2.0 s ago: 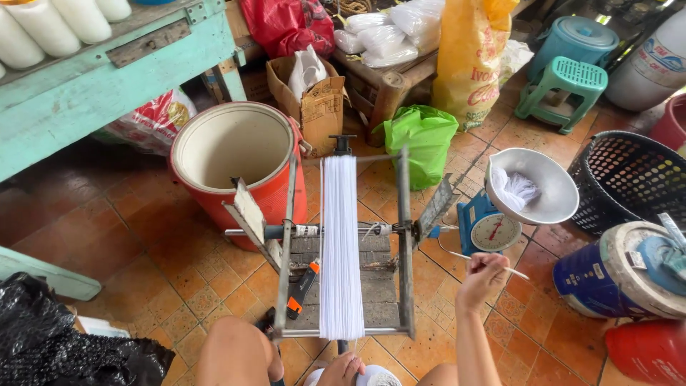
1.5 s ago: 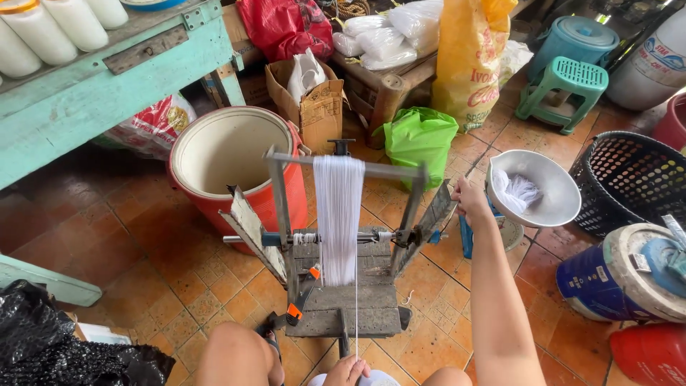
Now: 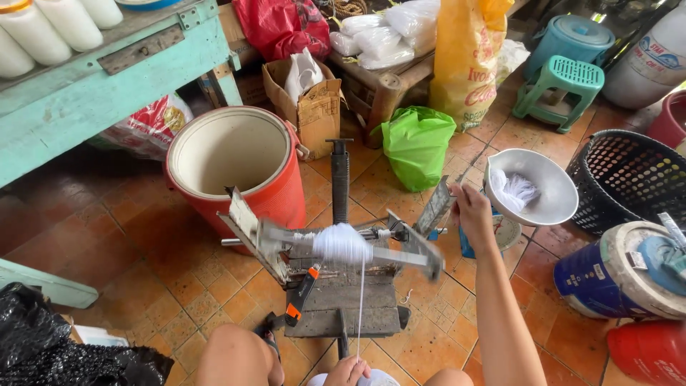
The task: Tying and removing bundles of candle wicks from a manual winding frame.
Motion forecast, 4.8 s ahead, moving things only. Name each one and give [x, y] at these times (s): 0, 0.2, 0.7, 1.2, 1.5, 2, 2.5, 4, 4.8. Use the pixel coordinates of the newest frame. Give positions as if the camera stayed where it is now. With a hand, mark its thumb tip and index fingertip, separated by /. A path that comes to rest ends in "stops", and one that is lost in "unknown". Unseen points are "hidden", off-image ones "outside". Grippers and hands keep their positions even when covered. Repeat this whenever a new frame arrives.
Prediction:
metal hand-cranked winding frame: [348, 247] [341, 230] [342, 254] [344, 238] [342, 251] [344, 226] [343, 218] stops
white wick string: [360, 311] [358, 337] [365, 335] [364, 306] [362, 327] [361, 297] [359, 309] [364, 295] [363, 295]
right hand: [455, 187]/[449, 202] [456, 192]/[452, 203] [478, 217]/[466, 221] [456, 231]/[455, 234] [487, 215]/[476, 214] [461, 237]/[458, 238] [466, 185]/[459, 193] [477, 182]/[470, 184] [470, 181]/[458, 181]

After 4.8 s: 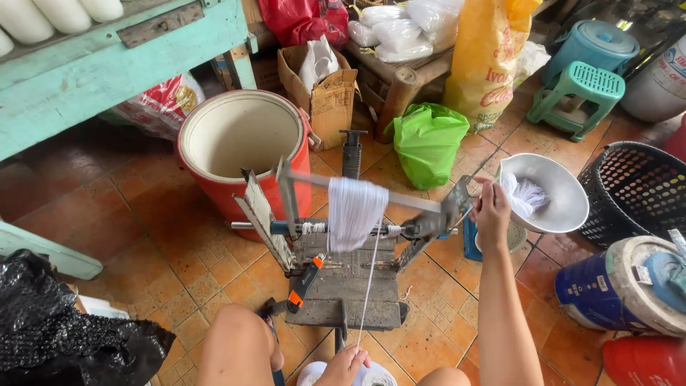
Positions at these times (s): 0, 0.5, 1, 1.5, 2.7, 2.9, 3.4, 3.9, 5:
metal hand-cranked winding frame: [357, 214] [351, 241] [352, 243] [353, 217] [351, 230] [355, 242] [355, 230] [354, 242] [357, 237]
white wick string: [368, 292] [348, 341] [361, 323] [367, 295] [357, 339] [363, 315] [357, 299] [364, 314] [335, 343]
left hand: [365, 349]/[367, 366] [361, 351]/[363, 368] [363, 349]/[367, 364] [371, 353]/[374, 369] [363, 356]/[364, 370] [362, 354]/[365, 371] [358, 351]/[360, 367] [361, 354]/[364, 370] [331, 371]/outside
right hand: [487, 185]/[474, 185] [500, 255]/[493, 256] [456, 222]/[453, 230] [479, 188]/[469, 187] [474, 260]/[474, 260] [493, 235]/[487, 227] [460, 227]/[460, 228] [494, 206]/[483, 206] [468, 259]/[462, 252]

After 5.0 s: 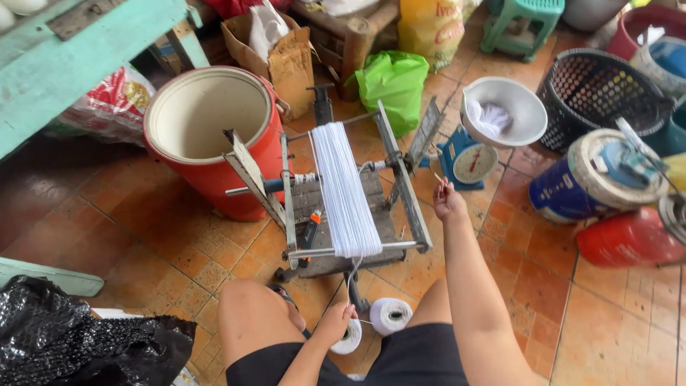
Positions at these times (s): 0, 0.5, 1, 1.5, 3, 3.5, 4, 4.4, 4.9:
metal hand-cranked winding frame: [347, 189] [352, 191] [336, 168] [332, 163] [348, 177] [345, 167] [342, 167] [338, 176] [348, 192]
white wick string: [350, 281] [354, 278] [348, 272] [339, 259] [339, 255] [335, 249] [352, 250] [347, 277] [357, 254]
left hand: [352, 304]/[354, 320] [357, 308]/[357, 315] [357, 306]/[357, 313] [354, 307]/[354, 314] [352, 309]/[354, 315] [349, 305]/[352, 313] [370, 315]/[369, 316] [364, 296]/[359, 287] [357, 277]/[362, 288]
right hand: [451, 184]/[445, 180] [446, 190]/[440, 186] [391, 200]/[388, 195] [336, 192]/[374, 169] [337, 189]/[337, 183] [392, 202]/[400, 197] [421, 197]/[428, 190] [443, 205]/[440, 196] [463, 114]/[454, 119]

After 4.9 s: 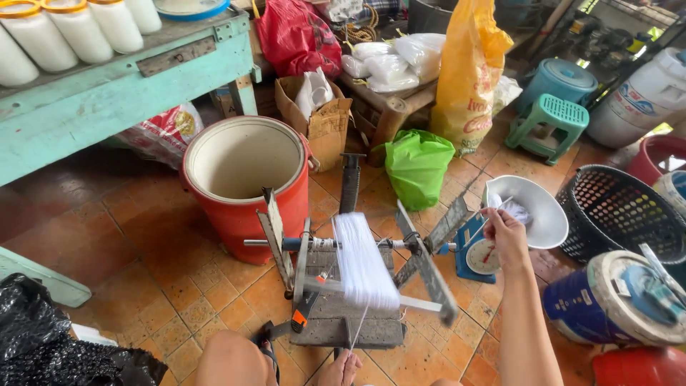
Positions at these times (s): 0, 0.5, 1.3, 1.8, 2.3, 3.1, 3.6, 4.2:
metal hand-cranked winding frame: [364, 261] [358, 254] [359, 229] [358, 263] [360, 231] [358, 241] [363, 235] [360, 232]
white wick string: [359, 327] [350, 338] [346, 327] [346, 351] [347, 316] [339, 337] [343, 304] [337, 331]
left hand: [355, 354]/[357, 367] [354, 354]/[356, 367] [352, 355]/[356, 370] [350, 356]/[352, 370] [350, 355]/[353, 370] [344, 349]/[347, 362] stops
right hand: [490, 212]/[480, 214] [484, 248]/[482, 249] [476, 217]/[473, 221] [485, 245]/[472, 256] [475, 251]/[472, 253] [488, 264]/[479, 266] [458, 246]/[459, 249] [482, 217]/[477, 223]

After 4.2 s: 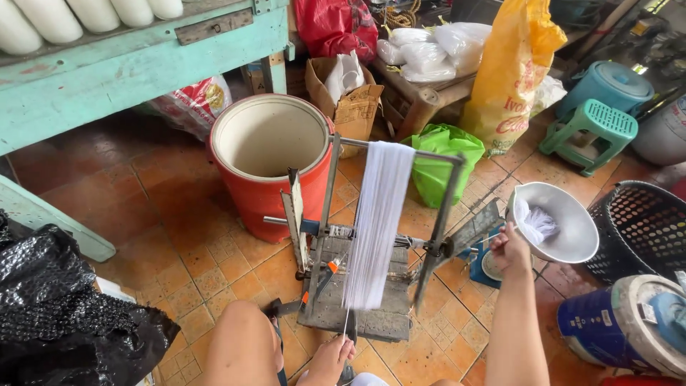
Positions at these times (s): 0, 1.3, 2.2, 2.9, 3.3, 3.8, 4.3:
metal hand-cranked winding frame: [378, 225] [383, 221] [373, 227] [376, 220] [370, 241] [369, 245] [381, 218]
white wick string: [346, 322] [350, 298] [344, 324] [344, 298] [340, 332] [345, 326] [343, 303]
right hand: [510, 224]/[503, 230] [510, 230]/[496, 240] [500, 220]/[493, 231] [491, 208]/[486, 216] [504, 276]/[490, 284] [485, 239]/[481, 239] [507, 211]/[495, 220]

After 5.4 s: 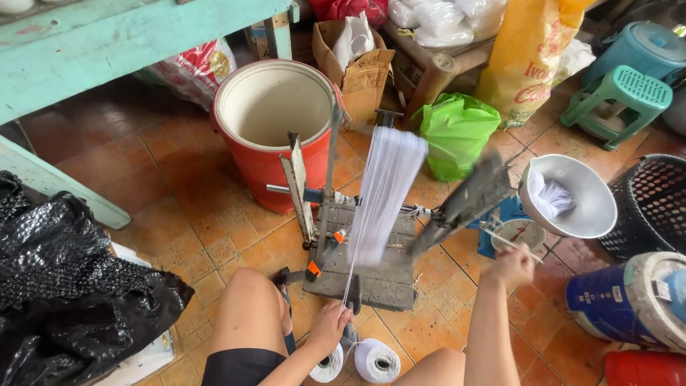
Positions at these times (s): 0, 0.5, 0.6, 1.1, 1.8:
metal hand-cranked winding frame: [386, 196] [385, 192] [380, 214] [380, 223] [381, 211]
white wick string: [348, 284] [348, 291] [350, 300] [347, 310] [344, 302]
right hand: [519, 244]/[513, 248] [515, 191]/[508, 195] [515, 210]/[510, 213] [525, 248]/[508, 248] [540, 256]/[524, 257]

